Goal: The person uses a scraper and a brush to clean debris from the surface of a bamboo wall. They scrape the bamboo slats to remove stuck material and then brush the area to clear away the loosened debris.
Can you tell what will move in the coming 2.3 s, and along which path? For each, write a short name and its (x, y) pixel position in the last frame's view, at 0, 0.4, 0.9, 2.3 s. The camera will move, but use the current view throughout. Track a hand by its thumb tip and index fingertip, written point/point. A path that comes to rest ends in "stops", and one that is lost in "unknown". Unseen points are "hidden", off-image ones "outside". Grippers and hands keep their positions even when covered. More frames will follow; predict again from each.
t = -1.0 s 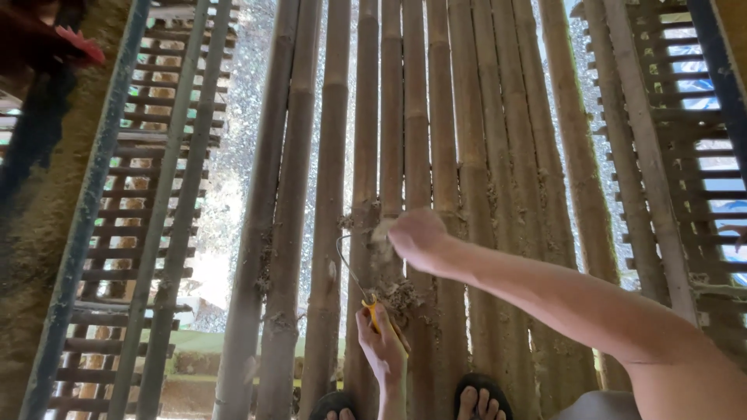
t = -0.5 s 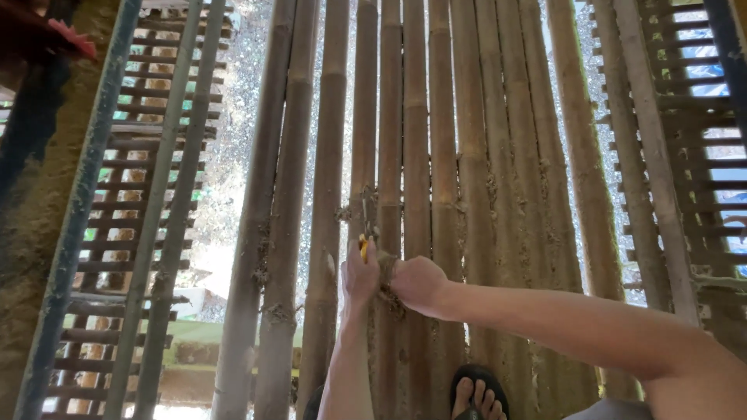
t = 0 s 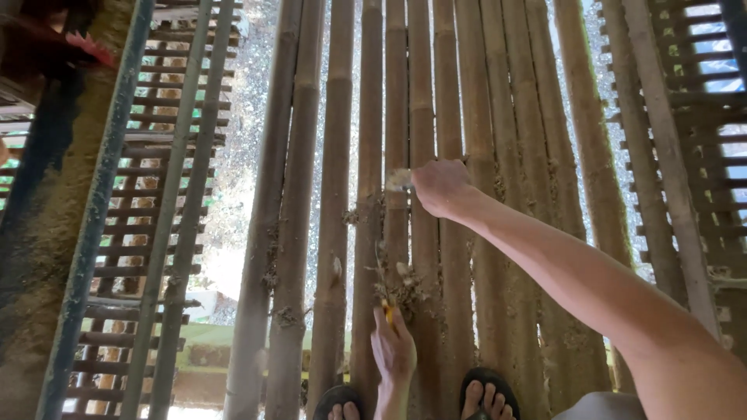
yellow-handled metal hook tool: (385, 300) (385, 257) (388, 251) (364, 308)
flat metal scraper: (403, 180) (405, 180) (398, 175) (381, 270)
left hand: (393, 305)/(395, 313) (392, 269)/(388, 267) (395, 266)/(390, 267) (373, 313)/(382, 322)
right hand: (437, 193)/(437, 208) (436, 184)/(436, 202) (419, 183)/(421, 189) (404, 266)/(402, 280)

